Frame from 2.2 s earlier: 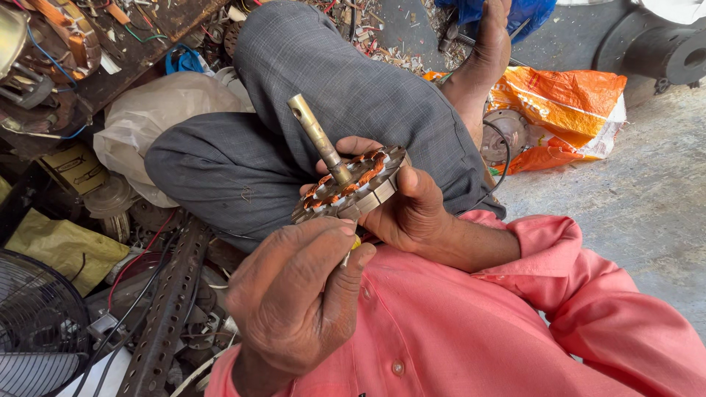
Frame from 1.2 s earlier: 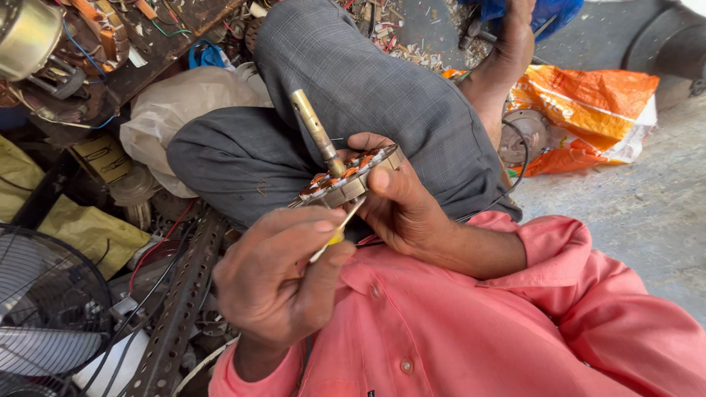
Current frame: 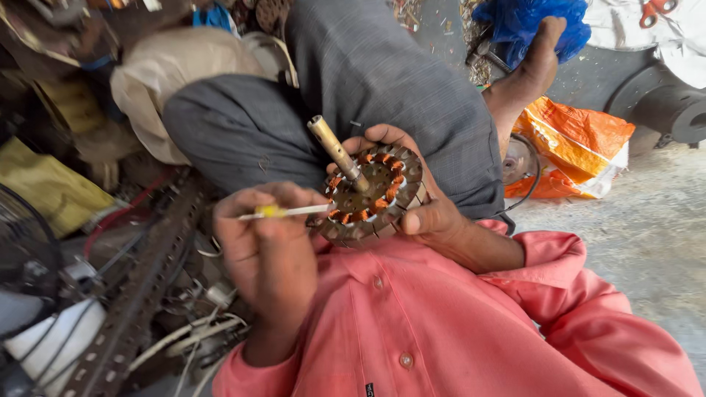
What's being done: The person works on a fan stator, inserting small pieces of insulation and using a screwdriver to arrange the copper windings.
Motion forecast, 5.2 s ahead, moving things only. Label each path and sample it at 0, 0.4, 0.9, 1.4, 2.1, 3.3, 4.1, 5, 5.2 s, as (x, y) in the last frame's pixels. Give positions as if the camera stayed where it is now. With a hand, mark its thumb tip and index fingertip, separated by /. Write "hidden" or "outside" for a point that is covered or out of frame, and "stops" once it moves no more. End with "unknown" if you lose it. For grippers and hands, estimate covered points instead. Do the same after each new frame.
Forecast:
fan stator with copper windings and shaft: (367, 193) (357, 190) (357, 192) (357, 192) (358, 194) (383, 186) (384, 180) stops
small yellow-handled screwdriver: (270, 212) (306, 213) (329, 271) (337, 263) (337, 237) (353, 243) (394, 260) (399, 250) (373, 255)
left hand: (270, 224)/(269, 205) (317, 223)/(306, 202) (342, 284)/(316, 256) (360, 271)/(327, 252) (361, 238)/(329, 221) (376, 264)/(342, 233) (413, 277)/(388, 257) (404, 263)/(397, 251) (392, 268)/(364, 246)
right hand: (408, 222)/(372, 129) (415, 205)/(357, 141) (414, 209)/(360, 130) (419, 206)/(358, 131) (420, 204)/(360, 138) (458, 179)/(356, 124) (443, 174)/(357, 117) (440, 180)/(360, 121) (441, 179)/(364, 118)

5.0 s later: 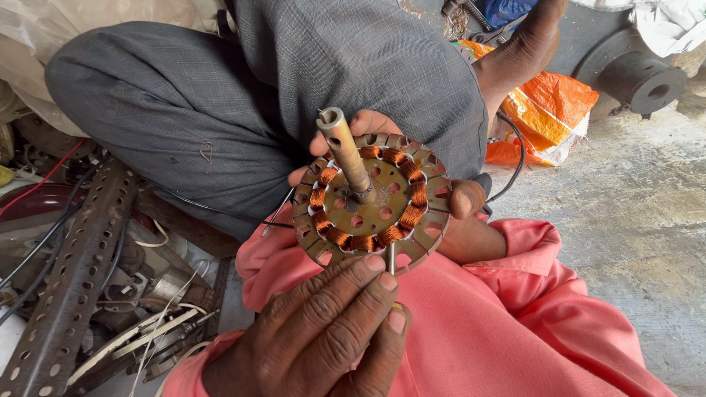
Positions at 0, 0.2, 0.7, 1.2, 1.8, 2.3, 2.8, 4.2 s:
fan stator with copper windings and shaft: (371, 203) (373, 205) (374, 204) (380, 204) (361, 207) (363, 206) (351, 206) (338, 204)
small yellow-handled screwdriver: (394, 303) (365, 319) (360, 314) (385, 311) (334, 294) (388, 307) (313, 274) hidden
left hand: (398, 314)/(394, 311) (386, 326)/(358, 317) (387, 339)/(347, 312) (407, 328)/(387, 317) (348, 298)/(320, 279) (402, 316)/(387, 313) (329, 267)/(300, 250) (379, 276)/(352, 273)
right hand: (444, 213)/(341, 122) (445, 212)/(345, 119) (446, 220)/(350, 123) (442, 224)/(352, 123) (435, 228)/(358, 127) (432, 235)/(361, 131) (416, 238)/(357, 131) (387, 236)/(352, 139)

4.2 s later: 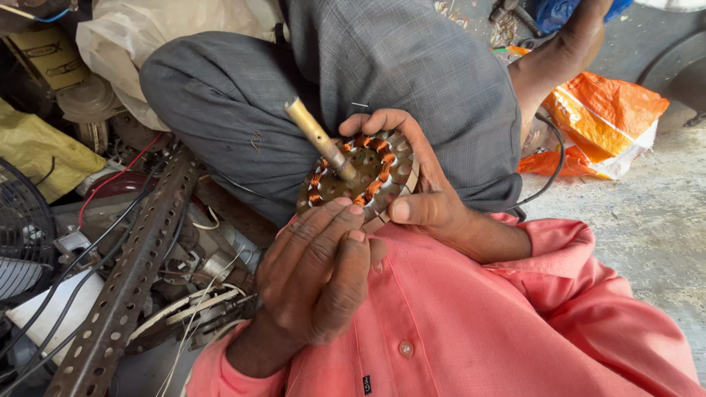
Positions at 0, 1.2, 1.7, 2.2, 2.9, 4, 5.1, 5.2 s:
fan stator with copper windings and shaft: (356, 182) (364, 222) (400, 178) (420, 167) (428, 158) (401, 158) (382, 159) (384, 159)
small yellow-handled screwdriver: hidden (298, 159) (301, 251) (373, 257) (419, 234) hidden (391, 234) (387, 235)
left hand: (386, 243)/(359, 233) (305, 183)/(318, 173) (318, 269)/(282, 231) (393, 270)/(364, 248) (438, 263)/(412, 238) (405, 221)/(404, 223) (412, 240)/(396, 243) (406, 242)/(389, 242)
right hand: (396, 209)/(373, 127) (467, 213)/(393, 123) (496, 185)/(396, 103) (527, 150)/(403, 80) (567, 108)/(415, 65) (510, 122)/(388, 89) (480, 156)/(382, 88) (482, 159)/(383, 89)

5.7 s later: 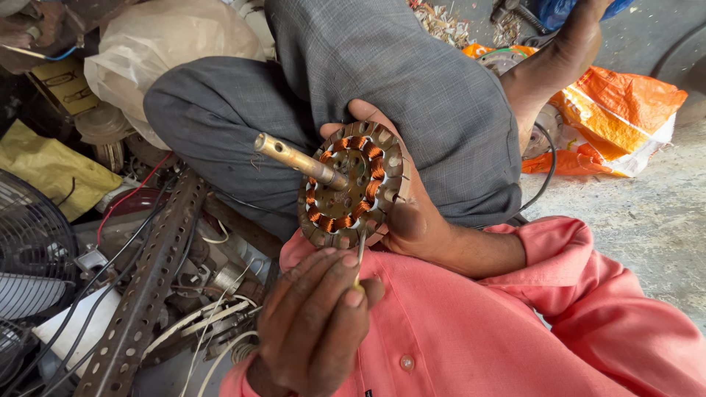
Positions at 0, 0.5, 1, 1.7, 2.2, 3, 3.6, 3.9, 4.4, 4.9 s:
fan stator with copper windings and shaft: (350, 184) (350, 192) (419, 200) (423, 186) (427, 189) (421, 188) (419, 220) (403, 215) (403, 181) (411, 173)
small yellow-handled screwdriver: (357, 285) (315, 270) (362, 275) (344, 237) (371, 250) (342, 245) (314, 228) (301, 220) (280, 207) (383, 212)
left hand: (376, 284)/(348, 285) (359, 243)/(344, 223) (390, 253)/(406, 226) (400, 237)/(407, 201) (404, 239)/(423, 211) (392, 234)/(402, 219) (400, 277)/(390, 246) (391, 229)/(382, 215) (298, 209)/(248, 154) (389, 214)/(373, 217)
right hand: (427, 220)/(360, 106) (387, 214)/(358, 110) (471, 261)/(464, 128) (486, 242)/(465, 130) (499, 234)/(466, 131) (481, 243)/(461, 127) (463, 277)/(443, 168) (404, 236)/(413, 184) (415, 199)/(414, 158) (428, 187)/(421, 150)

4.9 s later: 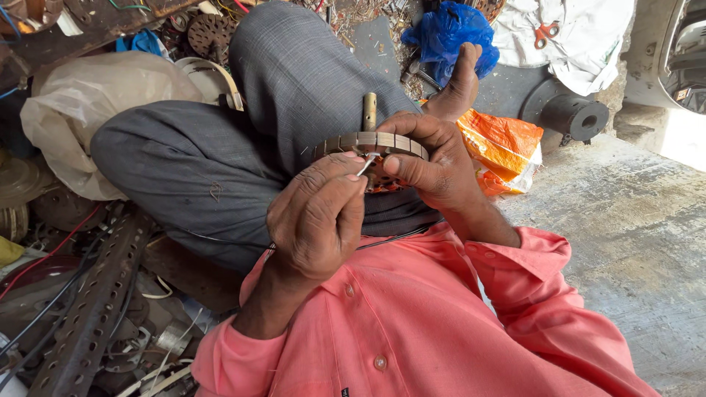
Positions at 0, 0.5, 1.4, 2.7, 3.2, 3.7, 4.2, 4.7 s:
fan stator with copper windings and shaft: (372, 158) (375, 151) (380, 149) (378, 149) (406, 165) (370, 88) (370, 109) (419, 122)
small yellow-handled screwdriver: (360, 172) (372, 162) (383, 151) (380, 148) (366, 165) (269, 120) (300, 104) (376, 139)
left hand: (364, 176)/(352, 174) (379, 166)/(368, 164) (383, 168)/(375, 172) (380, 173)/(377, 170) (366, 166)/(364, 148) (283, 113)/(285, 102) (324, 100)/(325, 91) (399, 128)/(394, 116)
right hand: (388, 165)/(378, 138) (394, 158)/(381, 132) (399, 152)/(385, 126) (396, 153)/(381, 127) (429, 155)/(411, 136) (384, 50)/(370, 28) (365, 87)/(368, 52) (435, 124)/(433, 97)

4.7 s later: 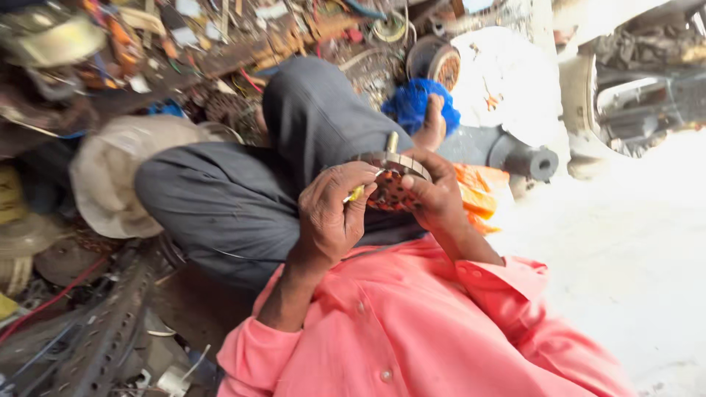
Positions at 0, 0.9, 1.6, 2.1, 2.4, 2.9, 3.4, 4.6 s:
fan stator with copper windings and shaft: (392, 181) (373, 186) (370, 182) (375, 199) (374, 199) (379, 199) (375, 195) (380, 188)
small yellow-handled screwdriver: (355, 193) (370, 187) hidden hidden hidden hidden (354, 194) (379, 182)
left hand: (372, 183)/(367, 174) (361, 207)/(370, 192) (375, 205)/(373, 187) (367, 208)/(367, 193) (367, 212)/(369, 193) (354, 200)/(361, 194) (365, 191)/(357, 185) (374, 188)/(364, 193)
right hand: (404, 181)/(401, 160) (387, 192)/(379, 169) (381, 189)/(371, 164) (398, 160)/(378, 178) (373, 161)/(368, 169) (411, 130)/(412, 131) (384, 196)/(374, 176) (385, 195)/(382, 178)

